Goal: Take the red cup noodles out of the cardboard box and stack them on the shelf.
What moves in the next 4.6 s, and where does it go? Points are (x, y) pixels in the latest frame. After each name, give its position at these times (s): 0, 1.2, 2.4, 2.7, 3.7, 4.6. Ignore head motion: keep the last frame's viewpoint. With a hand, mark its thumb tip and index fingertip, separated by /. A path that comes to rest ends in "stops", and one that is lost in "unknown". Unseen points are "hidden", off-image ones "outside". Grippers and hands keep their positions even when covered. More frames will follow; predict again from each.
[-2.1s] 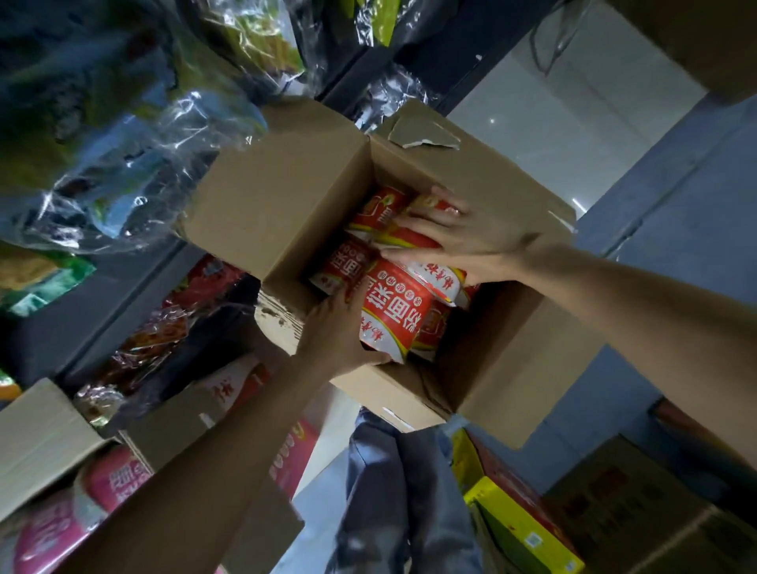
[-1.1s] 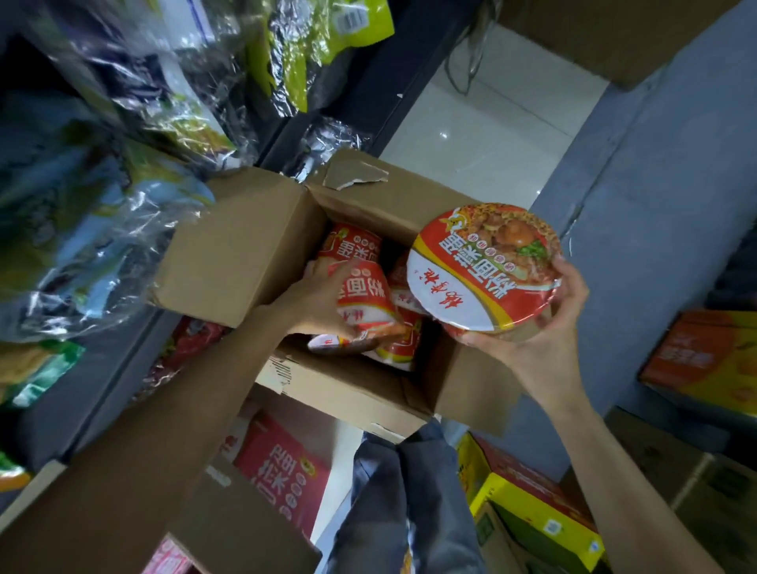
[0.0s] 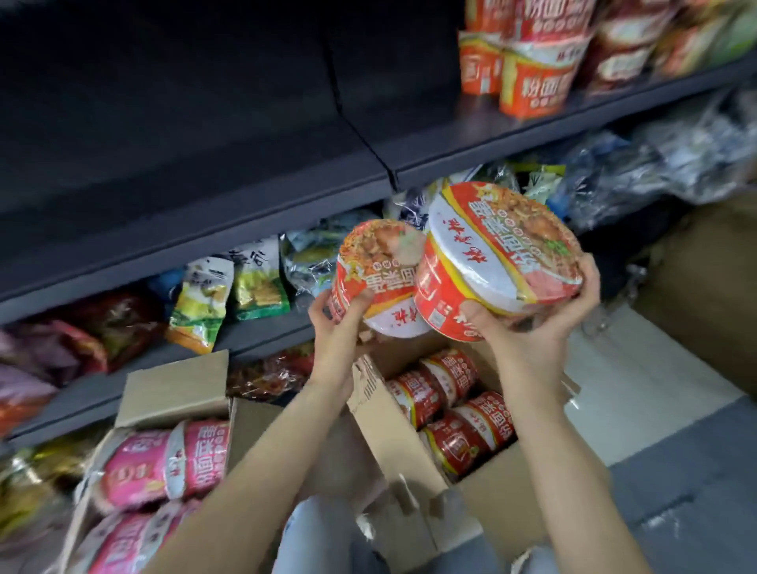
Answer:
red cup noodles: (494, 260) (272, 56) (280, 42) stops
red cup noodles: (381, 277) (271, 134) (292, 106) (255, 99) stops
red cup noodles: (448, 374) (448, 374) (448, 374) (448, 374) (450, 365) (432, 326)
left hand: (370, 293)/(335, 289) (324, 150)/(267, 117) (301, 124)/(290, 102) (311, 199)/(319, 183) (391, 385)/(365, 356) (399, 357)/(372, 327)
right hand: (462, 310)/(569, 256) (266, 69)/outside (320, 116)/(314, 75) (364, 201)/(354, 187) (446, 401)/(414, 354) (433, 361)/(453, 312)

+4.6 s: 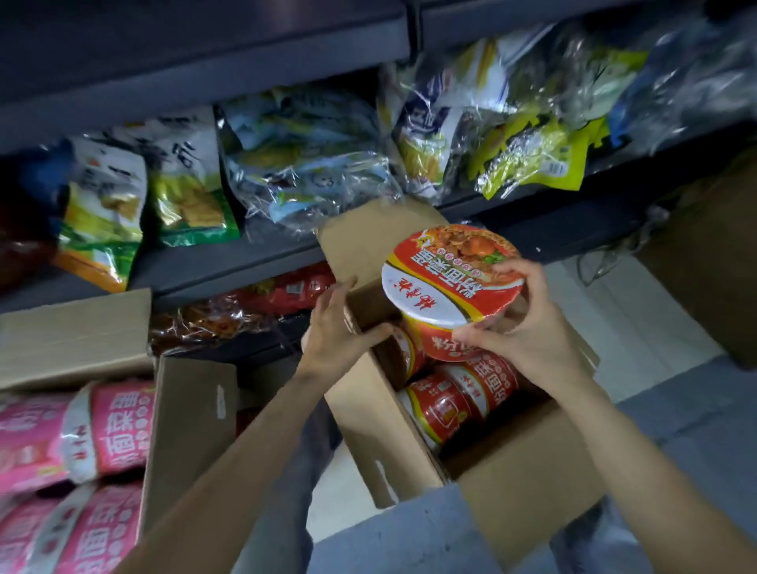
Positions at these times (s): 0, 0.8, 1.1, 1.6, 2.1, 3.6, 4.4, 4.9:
red cup noodles: (452, 288) outside outside stops
red cup noodles: (402, 352) (402, 352) (402, 352) (398, 336) (422, 318) outside stops
left hand: (398, 326)/(357, 274) outside (277, 185)/(269, 159) (373, 335)/(337, 295) (379, 326)/(344, 296) (338, 131)/(330, 101) (443, 379)/(437, 346) (443, 395)/(429, 363)
right hand: (452, 341)/(489, 269) outside (420, 204)/(407, 181) (388, 342)/(408, 308) (427, 315)/(458, 287) (456, 207)/(440, 184) unknown

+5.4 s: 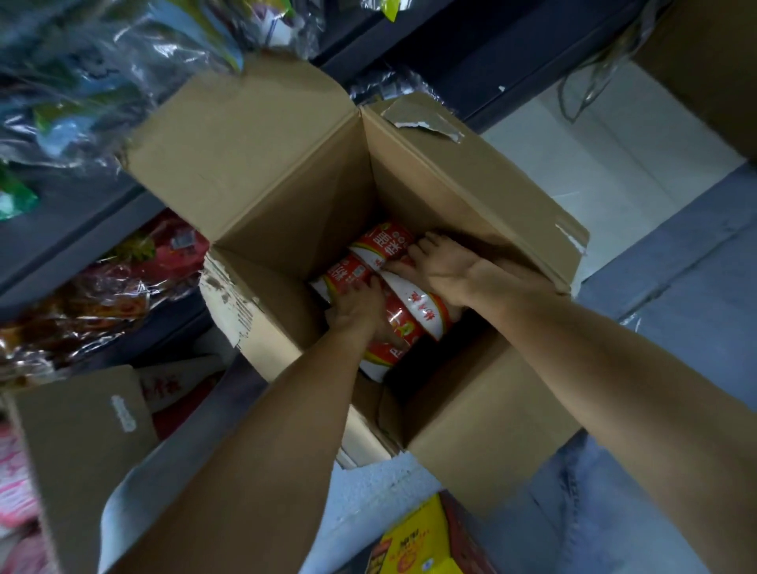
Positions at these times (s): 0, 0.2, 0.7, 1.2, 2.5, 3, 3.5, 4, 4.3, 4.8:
red cup noodles: (384, 335) (361, 315) hidden hidden hidden hidden hidden hidden hidden hidden
left hand: (405, 345)/(372, 274) (388, 329)/(355, 249) unknown
right hand: (439, 303)/(388, 258) (453, 315)/(380, 238) unknown

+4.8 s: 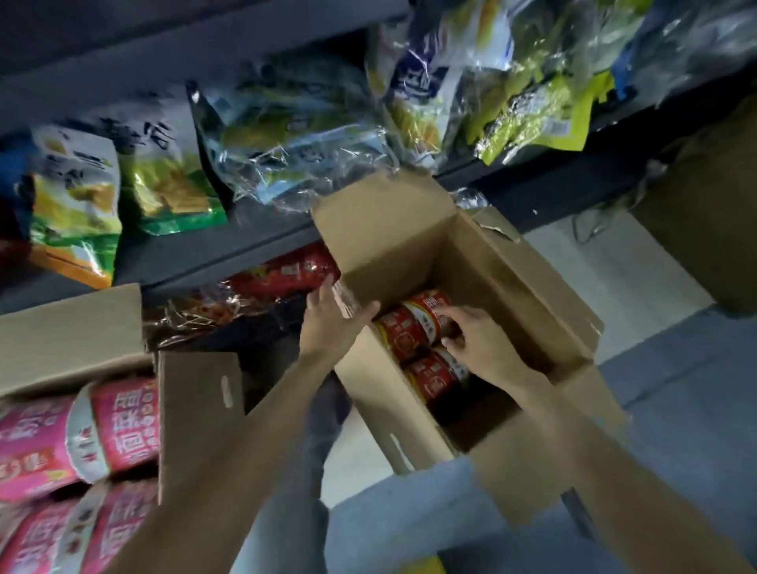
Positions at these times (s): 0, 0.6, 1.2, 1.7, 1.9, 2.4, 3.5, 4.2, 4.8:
red cup noodles: (431, 314) (434, 310) (434, 311) (433, 309) (435, 302) (412, 260) outside stops
red cup noodles: (399, 333) (399, 333) (399, 333) (399, 333) (399, 333) (399, 333) (399, 333) (392, 328) (418, 313)
left hand: (377, 299)/(329, 272) (364, 302)/(344, 274) (364, 301)/(342, 274) (364, 298)/(341, 274) (365, 298)/(341, 273) (384, 309)/(339, 249) (312, 245)/(279, 217) (372, 332)/(354, 291) (383, 325)/(359, 288)
right hand: (442, 338)/(435, 308) (426, 345)/(401, 306) (428, 341)/(405, 295) (429, 342)/(406, 297) (437, 326)/(414, 287) (413, 329)/(470, 198) (388, 252)/(379, 223) (378, 349)/(386, 321) (406, 322)/(434, 289)

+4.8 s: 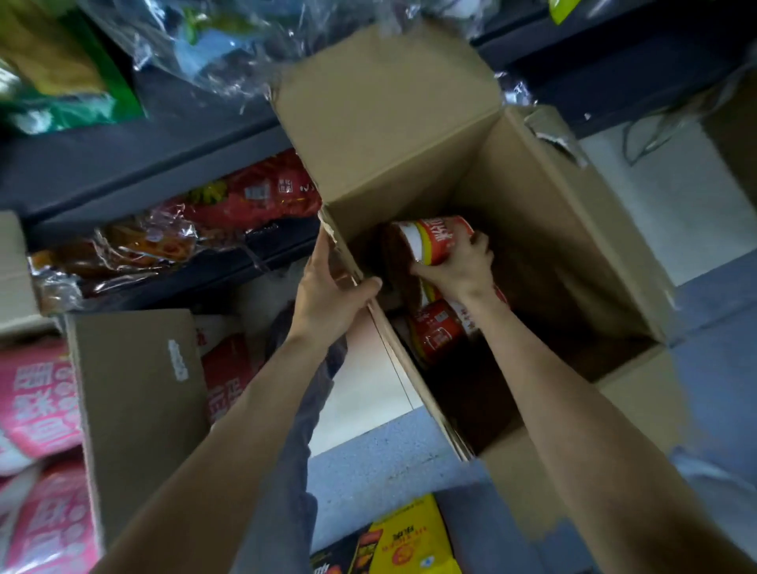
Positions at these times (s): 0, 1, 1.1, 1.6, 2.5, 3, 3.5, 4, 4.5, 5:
red cup noodles: (479, 308) (479, 308) (479, 308) (479, 308) (478, 303) (478, 284) (606, 292) hidden hidden hidden

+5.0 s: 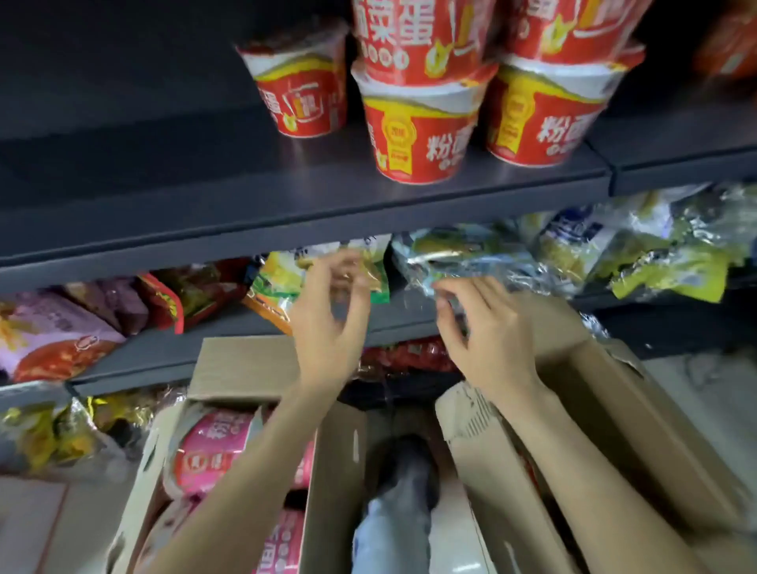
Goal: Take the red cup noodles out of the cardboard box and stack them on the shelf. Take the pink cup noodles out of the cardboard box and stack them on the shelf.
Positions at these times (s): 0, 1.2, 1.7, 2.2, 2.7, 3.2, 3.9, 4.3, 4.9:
red cup noodles: hidden (512, 462) (609, 443) (520, 421) outside outside outside hidden hidden
left hand: (359, 272)/(362, 256) (503, 437)/(476, 390) (536, 448)/(494, 401) (497, 447)/(365, 311) (280, 114)/(136, 38) (245, 30)/outside (169, 366)/(183, 341) (207, 566)/(186, 537) (220, 488)/(173, 475)
right hand: (447, 296)/(438, 287) (492, 478)/(505, 446) (613, 445)/(629, 422) (605, 395)/(548, 304) (287, 127)/(316, 13) (300, 114)/(281, 22) (251, 321)/(266, 310) (267, 511)/(263, 455) (273, 497)/(253, 412)

